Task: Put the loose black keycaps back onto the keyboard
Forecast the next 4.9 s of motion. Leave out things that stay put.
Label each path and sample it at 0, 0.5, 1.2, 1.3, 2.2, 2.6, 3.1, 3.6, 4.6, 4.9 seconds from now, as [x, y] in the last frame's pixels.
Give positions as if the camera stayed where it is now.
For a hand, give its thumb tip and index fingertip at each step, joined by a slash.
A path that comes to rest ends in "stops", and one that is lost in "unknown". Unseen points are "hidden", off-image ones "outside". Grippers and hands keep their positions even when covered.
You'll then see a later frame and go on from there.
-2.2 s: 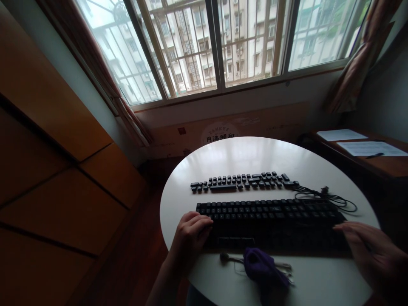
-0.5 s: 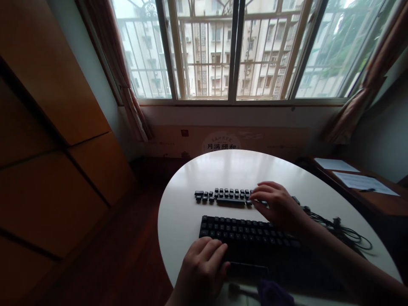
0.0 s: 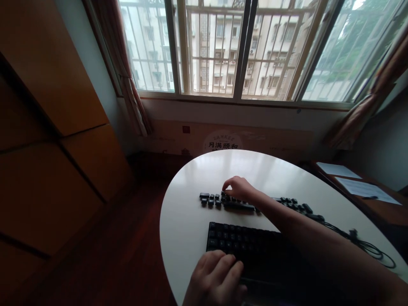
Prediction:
small black keycap: [223, 193] [224, 191] [239, 255] [239, 255] hidden hidden hidden hidden hidden hidden
small black keycap: [230, 193] [230, 193] [230, 193] [230, 193] [230, 193] [229, 194] [225, 190] [235, 202] [246, 259] [248, 259]
left hand: [240, 280]/[243, 265] [240, 279]/[243, 268] [238, 272]/[242, 271] [238, 271]/[242, 270] [237, 270]/[242, 259] [245, 283]/[245, 261] [239, 277]/[243, 259] [236, 272]/[241, 264] stops
right hand: [226, 191]/[223, 192] [227, 192]/[224, 192] [246, 259]/[241, 253] [246, 259]/[241, 253] [240, 192]/[236, 193] [232, 192]/[228, 194] [227, 190]/[223, 189] [241, 211]/[233, 201] [254, 263]/[249, 263] [255, 259]/[248, 260]

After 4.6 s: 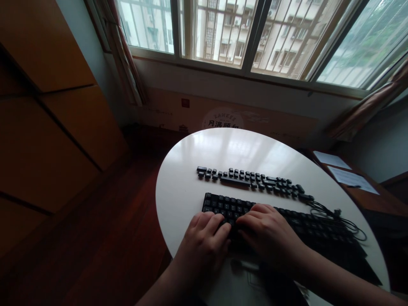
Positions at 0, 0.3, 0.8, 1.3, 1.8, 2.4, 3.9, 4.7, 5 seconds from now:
left hand: [225, 236]/[231, 228] [225, 238]/[232, 228] [225, 238]/[231, 228] [227, 237]/[235, 226] [236, 244]/[240, 225] [241, 248]/[241, 225] [231, 213]/[233, 201] [247, 222]/[248, 200] [249, 222]/[244, 200]
right hand: [243, 229]/[238, 229] [244, 226]/[237, 227] [241, 227]/[235, 227] [241, 225]/[235, 216] [248, 223]/[237, 214] [236, 168]/[233, 167] [251, 227]/[246, 226] [252, 225]/[254, 217] [265, 205]/[263, 202]

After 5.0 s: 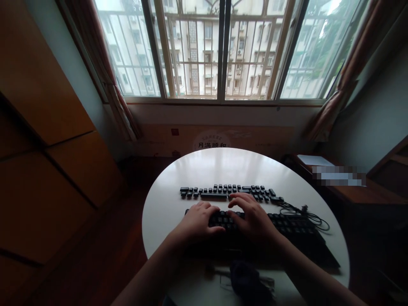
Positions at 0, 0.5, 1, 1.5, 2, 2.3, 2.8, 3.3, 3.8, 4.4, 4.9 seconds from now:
small black keycap: [215, 186] [215, 186] [215, 187] [215, 187] [219, 184] [225, 223] [221, 228] hidden hidden hidden hidden
left hand: [224, 231]/[221, 212] [223, 231]/[221, 212] [223, 232]/[221, 213] [221, 231]/[220, 213] [219, 221]/[221, 212] [219, 220]/[221, 211] [220, 222]/[220, 211] stops
right hand: [231, 213]/[229, 210] [213, 180]/[214, 178] [215, 185]/[214, 185] [211, 184]/[212, 181] [222, 186]/[219, 180] [230, 227]/[225, 221] [227, 235]/[224, 233] [226, 235]/[223, 236] [228, 234]/[229, 244] [225, 237]/[228, 242] [228, 235]/[227, 240]

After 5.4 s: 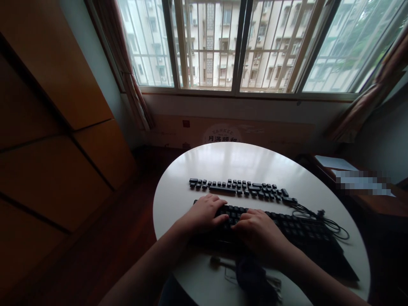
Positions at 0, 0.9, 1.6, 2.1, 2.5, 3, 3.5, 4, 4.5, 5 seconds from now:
small black keycap: [229, 181] [229, 181] [229, 181] [228, 180] [233, 175] [244, 219] [239, 224] hidden hidden hidden
left hand: [228, 218]/[229, 204] [234, 229]/[228, 210] [232, 229]/[232, 210] [231, 229]/[229, 213] [231, 227]/[230, 211] [232, 226]/[234, 209] [231, 226]/[235, 208] [237, 225]/[237, 210] [244, 229]/[238, 211] [244, 231]/[240, 211]
right hand: [238, 230]/[237, 239] [254, 204]/[246, 203] [234, 177]/[231, 177] [231, 180]/[227, 179] [235, 177]/[233, 176] [249, 225]/[245, 225] [245, 227]/[244, 231] [243, 228]/[241, 227] [248, 208]/[252, 205] [237, 180]/[234, 180]

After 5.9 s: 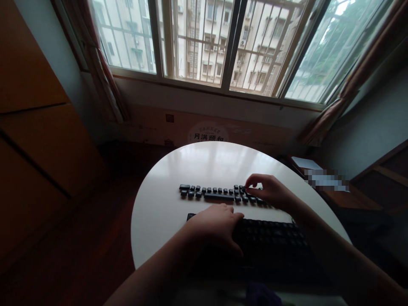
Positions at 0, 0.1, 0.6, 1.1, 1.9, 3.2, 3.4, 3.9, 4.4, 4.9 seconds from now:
small black keycap: [246, 189] [257, 203] [254, 238] hidden hidden hidden hidden hidden hidden hidden
small black keycap: [236, 187] [236, 187] [236, 187] [236, 187] [236, 187] [240, 180] [262, 189] [262, 239] hidden hidden
left hand: [244, 261]/[245, 221] [240, 263]/[246, 221] [235, 255]/[247, 218] [247, 246]/[247, 217] [260, 245]/[247, 216] [260, 248]/[245, 217] [260, 244]/[246, 219] [257, 232]/[251, 220] [260, 246]/[257, 221] [261, 246]/[256, 222]
right hand: [246, 192]/[246, 191] [259, 206]/[257, 204] [265, 245]/[260, 249] [257, 247]/[254, 248] [261, 224]/[251, 212] [244, 182]/[240, 179] [266, 193]/[263, 188] [273, 249]/[266, 247] [267, 249]/[262, 247] [267, 248]/[260, 243]

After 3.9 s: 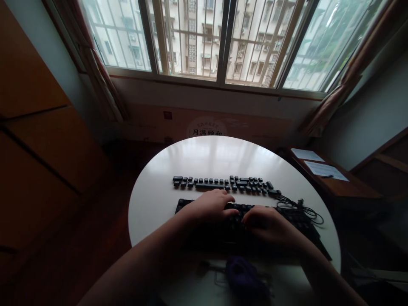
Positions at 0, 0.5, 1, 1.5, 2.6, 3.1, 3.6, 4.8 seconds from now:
left hand: [238, 216]/[236, 206] [240, 227]/[241, 207] [242, 227]/[241, 208] [243, 229]/[242, 208] [244, 229]/[243, 206] [243, 228]/[243, 207] [242, 229]/[243, 205] [238, 226]/[240, 204]
right hand: [253, 230]/[246, 228] [248, 230]/[243, 228] [247, 229]/[240, 225] [249, 220]/[244, 216] [245, 231]/[246, 232] [244, 230]/[243, 230] [245, 230]/[243, 230] [246, 229]/[244, 227]

